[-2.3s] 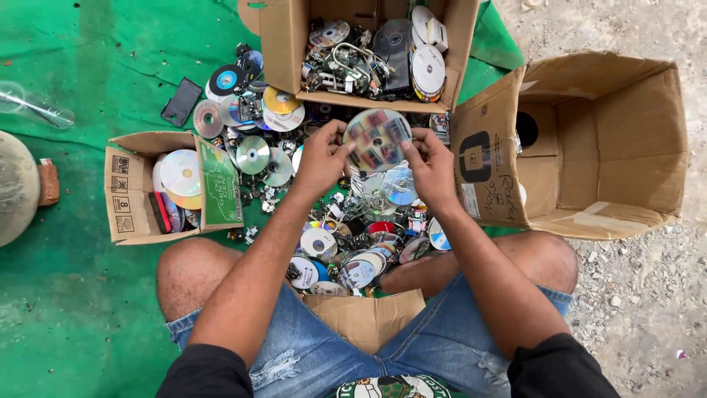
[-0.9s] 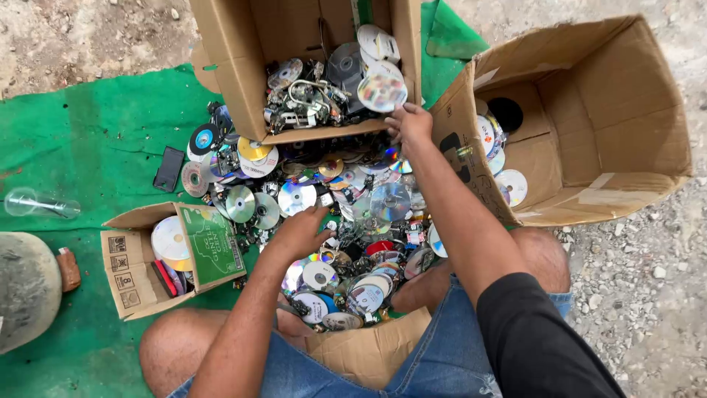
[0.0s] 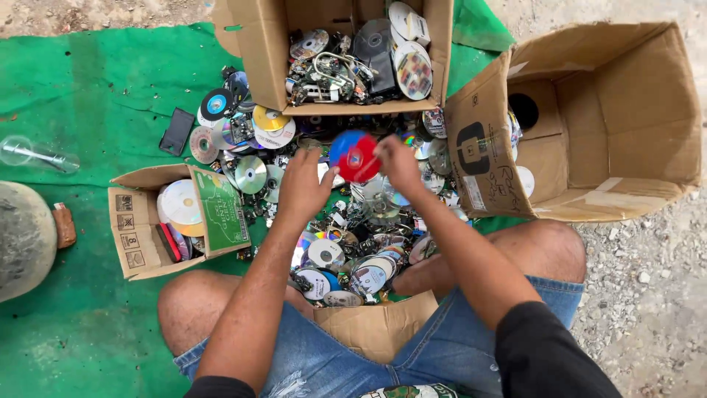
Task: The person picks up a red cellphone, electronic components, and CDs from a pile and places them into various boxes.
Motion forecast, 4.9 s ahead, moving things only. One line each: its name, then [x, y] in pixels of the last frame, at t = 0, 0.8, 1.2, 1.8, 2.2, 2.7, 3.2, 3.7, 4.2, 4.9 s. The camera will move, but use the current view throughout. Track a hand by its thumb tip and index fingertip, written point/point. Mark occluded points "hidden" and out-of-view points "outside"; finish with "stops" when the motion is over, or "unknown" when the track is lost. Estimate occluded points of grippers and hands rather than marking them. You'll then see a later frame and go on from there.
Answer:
red and blue CD: [355, 156] [365, 153] [353, 133] [407, 71] [416, 59] stops
pale blue printed CD: hidden hidden hidden hidden hidden hidden hidden [375, 163] [368, 143] [556, 99]
left hand: [337, 170]/[321, 153] [335, 155]/[339, 159] [327, 155]/[314, 140] [345, 173]/[334, 167] [346, 173]/[338, 168] [344, 172]/[336, 165] [342, 172]/[332, 165] [351, 173]/[351, 152] [342, 153]/[342, 143] [370, 207]/[368, 191]
right hand: [375, 153]/[377, 151] [388, 143]/[383, 145] [377, 145]/[382, 128] [420, 89]/[426, 84] [381, 162]/[379, 157] [387, 243]/[387, 233] [383, 220]/[385, 220] [406, 165]/[407, 152] [387, 149]/[387, 142] [563, 115]/[569, 107]

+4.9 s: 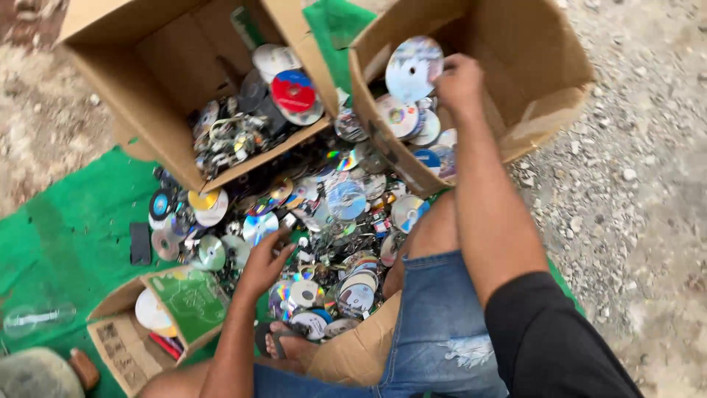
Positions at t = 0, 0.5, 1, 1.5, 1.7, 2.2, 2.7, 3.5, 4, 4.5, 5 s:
pale blue printed CD: [414, 69] [398, 108] [395, 110] hidden hidden hidden hidden hidden hidden hidden hidden
Ninjago CD with red figure: hidden hidden hidden hidden hidden hidden [260, 230] [218, 208] [210, 223] [218, 206] [249, 198]
left hand: [294, 245]/[292, 230] [292, 250]/[292, 238] [289, 239]/[287, 223] [232, 223]/[225, 216] [229, 222]/[224, 216] [237, 224]/[232, 217] [248, 228]/[238, 214] [231, 215]/[222, 203] [216, 219]/[214, 223] [229, 213]/[225, 212] [230, 216]/[229, 215]
right hand: [432, 77]/[434, 68] [419, 106]/[425, 103] [319, 89]/[327, 92] [360, 251]/[361, 249] [360, 257]/[360, 250] [353, 253]/[353, 250] [297, 207]/[293, 199] [267, 188]/[263, 178] [262, 185]/[254, 189] [264, 190]/[258, 176] [291, 189]/[291, 175]

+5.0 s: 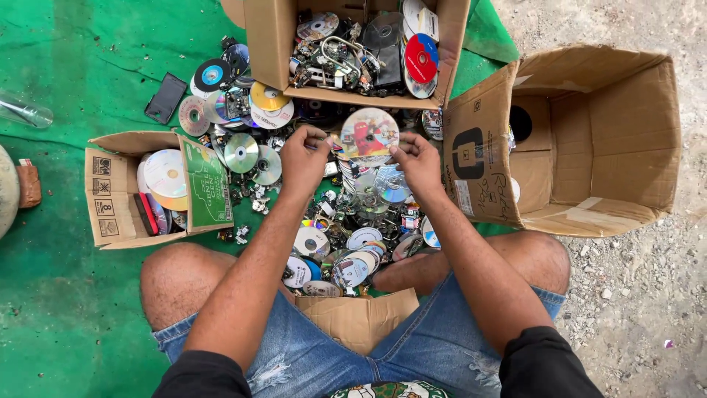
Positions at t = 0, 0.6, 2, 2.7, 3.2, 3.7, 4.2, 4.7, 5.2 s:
Ninjago CD with red figure: [369, 136] [368, 69] [323, 24] stops
white CD with green logo: hidden hidden [374, 146] [369, 136] [368, 139] [362, 132] [457, 74] [526, 127] [511, 135]
left hand: [327, 139]/[324, 137] [299, 113]/[300, 116] [344, 145]/[329, 127] [338, 136]/[342, 117] [348, 135]/[351, 136] [332, 130]/[339, 118] [339, 143]/[343, 134] [354, 169]/[355, 165] [350, 172]/[352, 167]
right hand: [392, 149]/[397, 137] [380, 80]/[388, 77] [403, 146]/[404, 133] [398, 139]/[397, 129] [387, 143]/[389, 137] [383, 146]/[389, 129] [466, 100]/[484, 83] [543, 143]/[539, 132] [548, 106]/[550, 96]

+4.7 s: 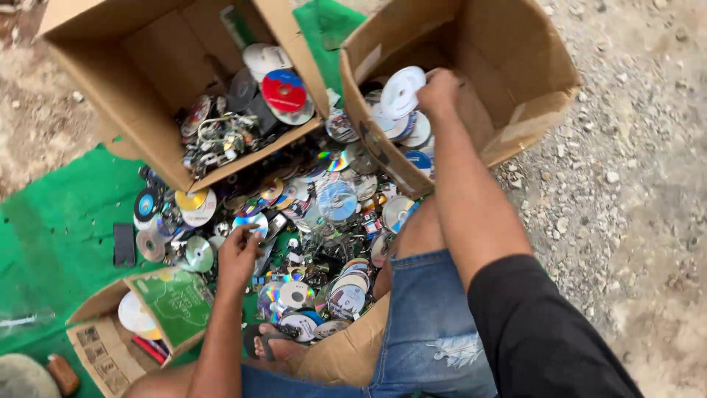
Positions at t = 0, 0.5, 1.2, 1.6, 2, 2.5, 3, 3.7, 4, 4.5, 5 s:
white CD with green logo: [402, 93] [387, 112] stops
colorful cartoon CD: hidden hidden hidden [324, 263] [232, 200] [213, 215] [211, 209] [274, 143] [270, 86] [265, 76] [265, 76]
left hand: [257, 233]/[261, 227] [260, 235]/[263, 228] [244, 235]/[247, 225] [246, 226]/[248, 221] [238, 228]/[222, 208] [210, 228]/[213, 223] [207, 222]/[204, 209] [253, 227]/[245, 220] [247, 230]/[240, 222] [243, 226]/[239, 217] [228, 228]/[221, 218]
right hand: [428, 96]/[420, 88] [395, 71]/[393, 60] [349, 262]/[352, 262] [329, 253]/[331, 250] [269, 191]/[272, 176] [251, 209]/[245, 207] [245, 211]/[238, 196] [293, 152]/[299, 141] [285, 103]/[299, 89] [338, 258]/[335, 250] [330, 245]/[330, 243]

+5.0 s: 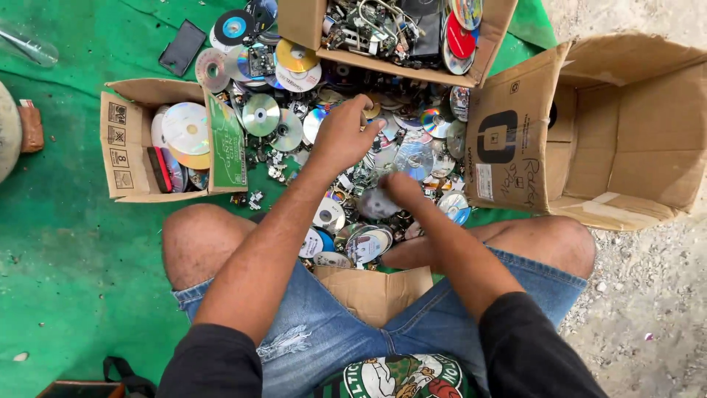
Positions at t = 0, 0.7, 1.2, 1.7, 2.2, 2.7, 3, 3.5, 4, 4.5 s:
pale blue printed CD: [379, 202] [415, 114] [459, 115] [431, 117] [465, 33] [470, 22] stops
grayish white CD: hidden hidden hidden hidden hidden hidden hidden [394, 202] [384, 211] [382, 216]
left hand: [378, 120]/[372, 106] [369, 121]/[371, 112] [392, 109]/[400, 112] [382, 126]/[373, 106] [384, 141]/[376, 124] [387, 143]/[380, 127] [384, 145]/[381, 128] [384, 138]/[379, 119] [384, 140]/[379, 122] [386, 142]/[381, 125]
right hand: [383, 193]/[382, 191] [426, 124]/[430, 114] [444, 115]/[440, 109] [423, 125]/[425, 111] [457, 53]/[462, 51] [380, 181]/[374, 190] [375, 232]/[377, 233] [391, 184]/[390, 184] [390, 215]/[395, 194] [381, 222]/[386, 206]

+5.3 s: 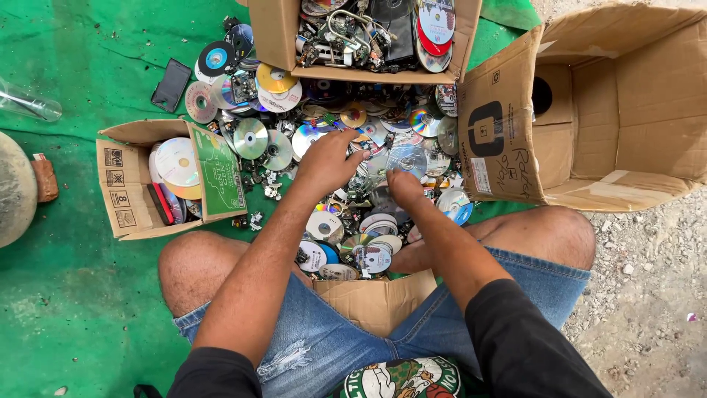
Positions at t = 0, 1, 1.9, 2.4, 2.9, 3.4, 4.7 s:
dark gray-green printed CD: [389, 202] [372, 147] [377, 105] [368, 110] [375, 96] [430, 1] [430, 1]
shiny gray CD: hidden hidden hidden hidden [396, 123] [396, 123] [393, 140]
left hand: [365, 153]/[359, 136] [365, 143]/[361, 114] [358, 123]/[368, 126] [336, 105]/[336, 104] [318, 97]/[315, 97] [323, 98]/[322, 100] [359, 121]/[351, 114]
right hand: [391, 183]/[391, 183] [410, 146]/[403, 130] [410, 107]/[406, 109] [397, 111]/[402, 91] [396, 109]/[403, 104] [439, 52]/[451, 50] [410, 146]/[407, 135]

